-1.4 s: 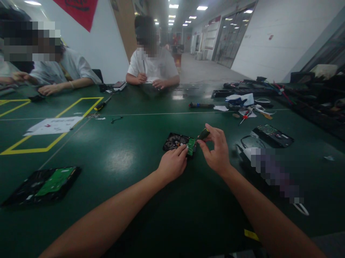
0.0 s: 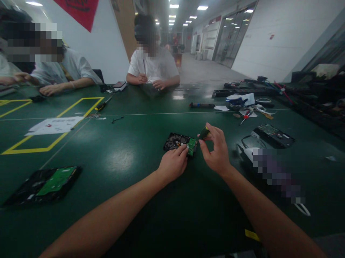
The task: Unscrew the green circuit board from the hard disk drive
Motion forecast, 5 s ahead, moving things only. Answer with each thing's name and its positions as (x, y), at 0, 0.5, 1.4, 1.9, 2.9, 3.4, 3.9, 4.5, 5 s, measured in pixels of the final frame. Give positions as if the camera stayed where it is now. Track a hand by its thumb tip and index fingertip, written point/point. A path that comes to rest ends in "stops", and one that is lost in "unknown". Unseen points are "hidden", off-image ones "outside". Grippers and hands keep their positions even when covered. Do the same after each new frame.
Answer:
yellow and black screwdriver: (203, 135) (204, 135) (204, 135) (215, 141) (206, 144) (209, 142) (201, 139) (199, 141) (198, 143)
left hand: (186, 158)/(189, 148) (186, 158)/(189, 148) (186, 158)/(189, 148) (186, 158)/(188, 148) (192, 159)/(189, 151) (195, 157)/(190, 152) stops
right hand: (202, 141)/(206, 124) (203, 140)/(208, 124) (203, 141)/(210, 124) (212, 138)/(217, 131) (202, 143)/(200, 143) (203, 140)/(202, 141) (195, 138)/(195, 138) (194, 138)/(193, 140) (196, 141)/(192, 141)

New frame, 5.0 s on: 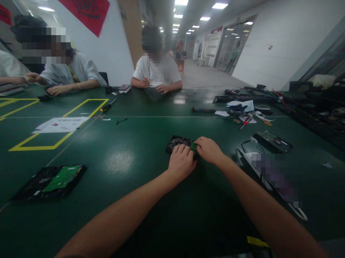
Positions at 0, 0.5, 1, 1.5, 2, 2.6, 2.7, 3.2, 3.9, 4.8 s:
yellow and black screwdriver: (199, 147) (201, 146) (202, 147) (203, 138) (207, 135) (202, 128) (201, 127) (201, 128) (202, 130) (197, 131)
left hand: (195, 159)/(191, 155) (191, 159)/(189, 154) (184, 162)/(184, 153) (184, 159)/(185, 150) (184, 156)/(185, 150) (180, 156)/(184, 150) stops
right hand: (198, 145)/(194, 144) (197, 145)/(193, 144) (197, 147)/(193, 146) (200, 139)/(200, 127) (204, 139)/(205, 124) (196, 133)/(203, 121) (195, 133)/(203, 119) (195, 133)/(204, 117) (196, 135)/(205, 121) (191, 137)/(198, 122)

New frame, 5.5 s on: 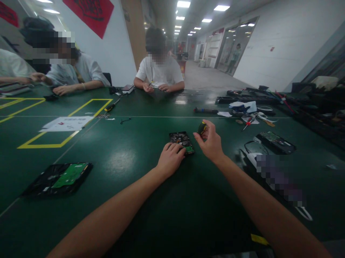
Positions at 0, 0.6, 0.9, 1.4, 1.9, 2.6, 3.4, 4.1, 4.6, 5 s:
right hand: (195, 134)/(203, 120) (196, 135)/(200, 122) (197, 138)/(202, 123) (198, 138)/(206, 124) (199, 138)/(204, 125) (198, 138)/(207, 125) (198, 139)/(206, 127) (197, 138)/(207, 125) stops

